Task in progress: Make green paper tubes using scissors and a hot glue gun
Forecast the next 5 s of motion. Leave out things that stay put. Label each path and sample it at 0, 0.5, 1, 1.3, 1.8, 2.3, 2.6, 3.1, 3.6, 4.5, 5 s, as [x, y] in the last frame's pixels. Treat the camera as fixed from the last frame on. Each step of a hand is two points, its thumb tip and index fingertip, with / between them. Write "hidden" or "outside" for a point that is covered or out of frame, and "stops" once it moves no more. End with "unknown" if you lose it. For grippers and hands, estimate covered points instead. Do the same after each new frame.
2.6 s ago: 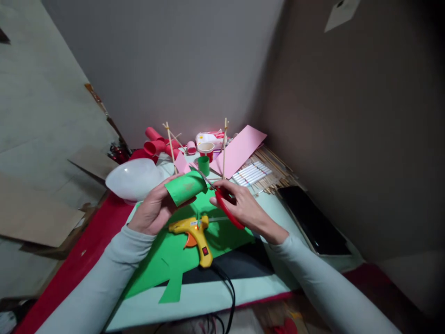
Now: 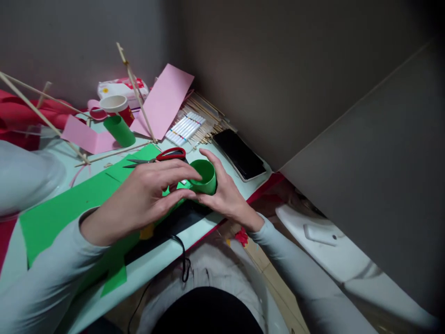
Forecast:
large green paper tube with base: [202, 177] [210, 187] [215, 176] [216, 170] [212, 168] [203, 158] [163, 157] [119, 176] [117, 190] [82, 191] [68, 190]
left hand: [196, 187]/[202, 183] [209, 198]/[202, 199] [194, 182]/[202, 174] [167, 192]/[178, 188] [154, 203]/[168, 200] [153, 195]/[158, 188] [151, 201]/[163, 192] [103, 177]/[106, 177] [92, 183]/[120, 171] [56, 177]/[94, 167] [39, 174]/[84, 162]
right hand: [183, 199]/[195, 151] [211, 207]/[208, 161] [210, 192]/[219, 147] [211, 183]/[218, 148] [204, 184]/[211, 150] [192, 178]/[210, 127] [149, 180]/[179, 114] [127, 206]/[143, 149] [151, 217]/[134, 182] [161, 168]/[161, 171] [159, 168]/[165, 171]

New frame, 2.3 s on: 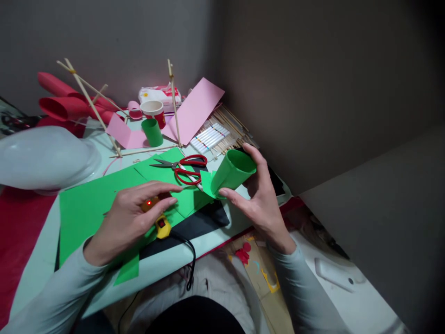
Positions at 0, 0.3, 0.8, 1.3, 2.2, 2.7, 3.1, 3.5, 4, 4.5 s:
large green paper tube with base: [231, 173] [199, 168] [160, 178] [148, 188] [120, 183] [111, 180] [106, 183] [106, 183] [118, 190] [127, 198]
red-handled scissors: [181, 168] [181, 168] [181, 168] [181, 168] [179, 166] [177, 166] [180, 147] [172, 174] [179, 168] [180, 171]
left hand: [179, 199]/[183, 193] [183, 206]/[191, 198] [146, 176]/[149, 177] [129, 178]/[154, 171] [104, 168]/[132, 164] [92, 163]/[127, 158] [89, 161]/[127, 163] [93, 164]/[106, 158] [107, 168]/[132, 166] [114, 168]/[142, 165]
right hand: [218, 190]/[242, 145] [183, 186]/[222, 133] [159, 206]/[190, 160] [175, 220]/[172, 186] [183, 172]/[182, 175] [181, 172]/[185, 175] [186, 160]/[178, 134] [174, 184]/[165, 165] [176, 179]/[171, 163] [177, 182]/[176, 174]

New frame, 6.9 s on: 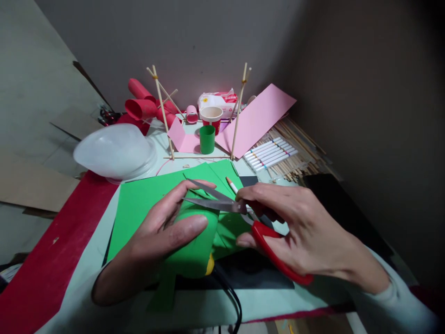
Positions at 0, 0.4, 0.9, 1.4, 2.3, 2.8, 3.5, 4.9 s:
large green paper tube with base: [193, 234] [193, 232] [187, 221] [184, 218] [189, 223] [189, 217] [189, 208] [194, 233]
red-handled scissors: [248, 212] [248, 214] [251, 212] [254, 203] [245, 216] [245, 215] [248, 202] [251, 201]
left hand: [215, 212]/[214, 188] [216, 206]/[214, 188] [213, 202]/[206, 184] [208, 205]/[198, 178] [216, 213]/[207, 181] [212, 210]/[200, 178] [208, 207]/[192, 168] [182, 187]/[227, 207]
right hand: [235, 236]/[238, 210] [247, 226]/[240, 212] [255, 220]/[247, 212] [237, 226]/[247, 203] [240, 231]/[241, 214] [245, 223]/[245, 216] [247, 210]/[250, 206] [232, 222]/[237, 193]

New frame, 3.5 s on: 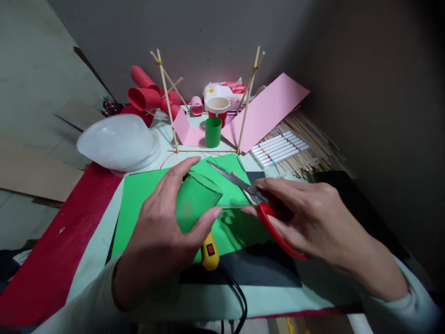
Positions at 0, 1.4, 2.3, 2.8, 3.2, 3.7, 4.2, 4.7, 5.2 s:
large green paper tube with base: [195, 202] [201, 228] [209, 222] [205, 232] [201, 230] [200, 230] [198, 227] [199, 228] [187, 192]
red-handled scissors: [257, 199] [261, 197] [279, 187] [251, 213] [250, 214] [251, 212] [250, 210] [249, 209] [266, 188]
left hand: [215, 203]/[199, 160] [189, 180]/[235, 203] [229, 210]/[213, 184] [225, 208]/[214, 183] [224, 207]/[215, 184] [220, 207]/[216, 187] [219, 202]/[214, 187] [220, 201]/[216, 186] [210, 197]/[185, 145]
right hand: [255, 207]/[258, 202] [241, 219]/[247, 188] [254, 206]/[262, 175] [246, 225]/[245, 205] [258, 219]/[246, 206] [254, 223]/[247, 201] [256, 214]/[245, 199] [246, 219]/[244, 200] [250, 188]/[256, 179]

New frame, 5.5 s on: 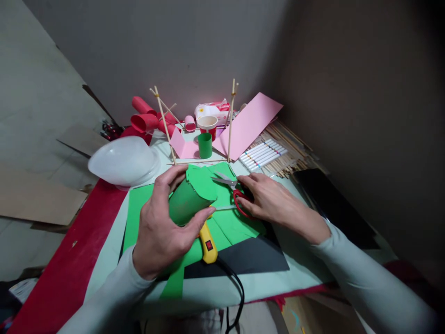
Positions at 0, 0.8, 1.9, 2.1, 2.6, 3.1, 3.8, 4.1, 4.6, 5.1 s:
large green paper tube with base: [191, 195] [207, 204] [223, 216] [215, 217] [212, 220] [221, 221] [236, 191] [203, 215] [166, 201] [89, 192]
red-handled scissors: [236, 189] [255, 188] stops
left hand: [213, 205]/[189, 166] [202, 218]/[211, 183] unknown
right hand: [239, 196]/[242, 191] [207, 228]/[208, 183] [238, 233]/[250, 173] [248, 231]/[255, 175] [241, 229]/[239, 179] [250, 201]/[237, 192] [259, 163]/[246, 163] [220, 180]/[206, 181] [222, 179]/[211, 176] [139, 130]/[140, 120]

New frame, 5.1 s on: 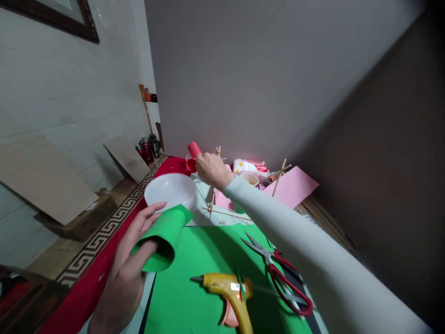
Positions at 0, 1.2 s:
large green paper tube with base: [163, 238] [161, 248]
red paper tube wheel with clear lid and stick axle: [197, 160] [189, 138]
left hand: [163, 226]/[162, 205] [161, 242]/[162, 211]
right hand: [195, 173]/[198, 164] [212, 156]/[207, 136]

